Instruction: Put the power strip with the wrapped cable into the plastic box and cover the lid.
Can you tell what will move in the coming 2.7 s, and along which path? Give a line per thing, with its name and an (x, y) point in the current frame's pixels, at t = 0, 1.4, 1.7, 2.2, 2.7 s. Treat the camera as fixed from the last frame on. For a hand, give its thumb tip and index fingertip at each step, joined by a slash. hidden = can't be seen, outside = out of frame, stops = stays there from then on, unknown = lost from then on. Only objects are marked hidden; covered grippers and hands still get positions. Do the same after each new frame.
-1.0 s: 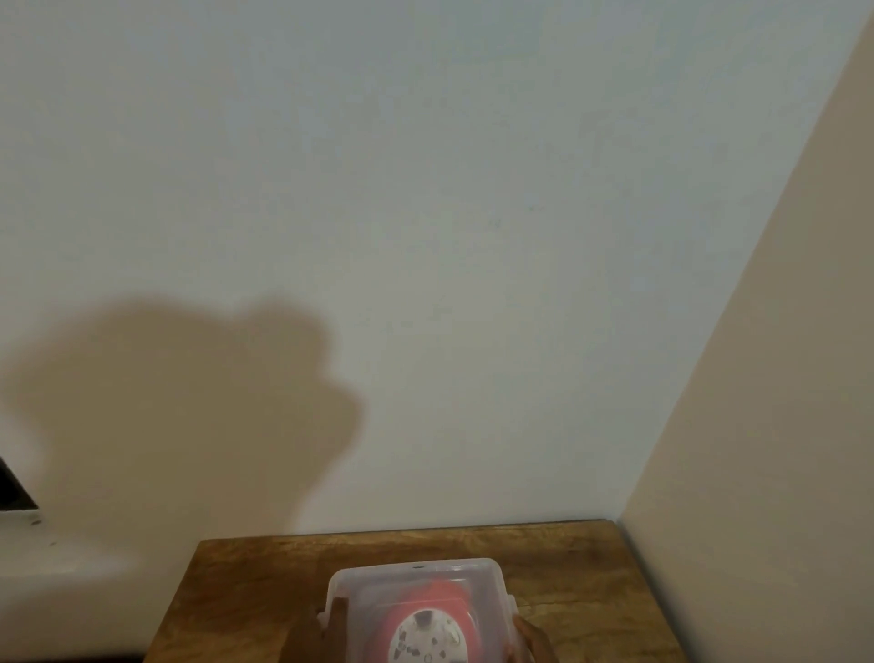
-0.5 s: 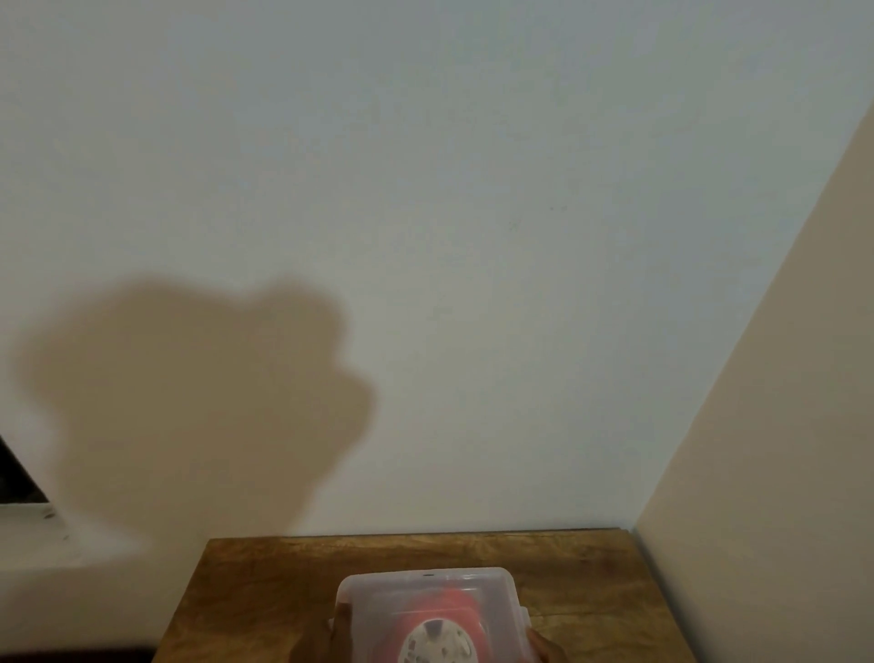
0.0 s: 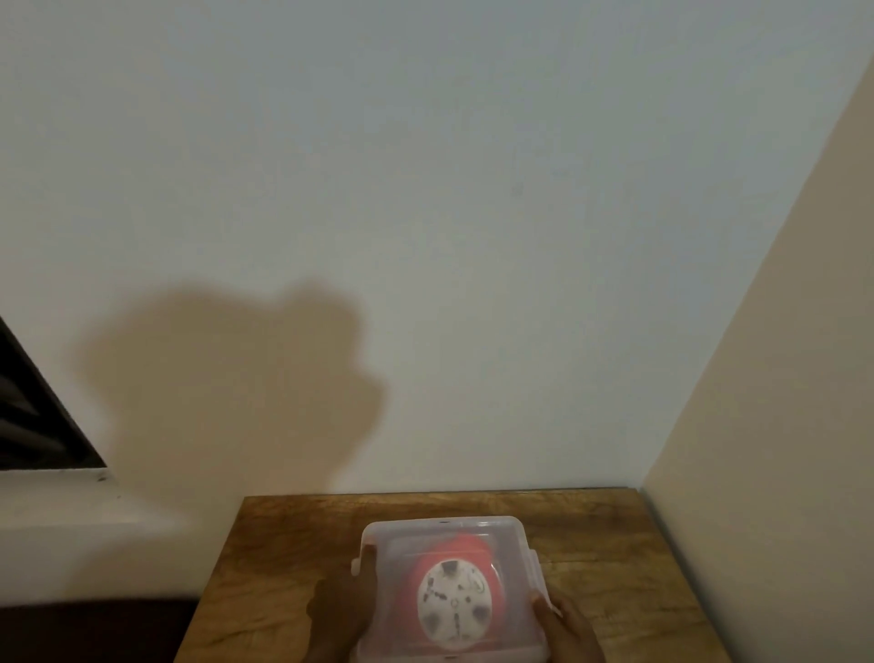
clear lidded plastic box with red power strip reel inside: (449, 589) (449, 593) (522, 585) (613, 518) (611, 515)
left hand: (367, 538)/(358, 571) (388, 590)/(361, 566) (463, 596)/(460, 558) (563, 548)/(562, 510) (553, 531)/(549, 516)
right hand: (528, 595)/(524, 583) (529, 584)/(529, 552) (610, 583)/(598, 553) (699, 510)/(685, 484) (692, 518)/(688, 486)

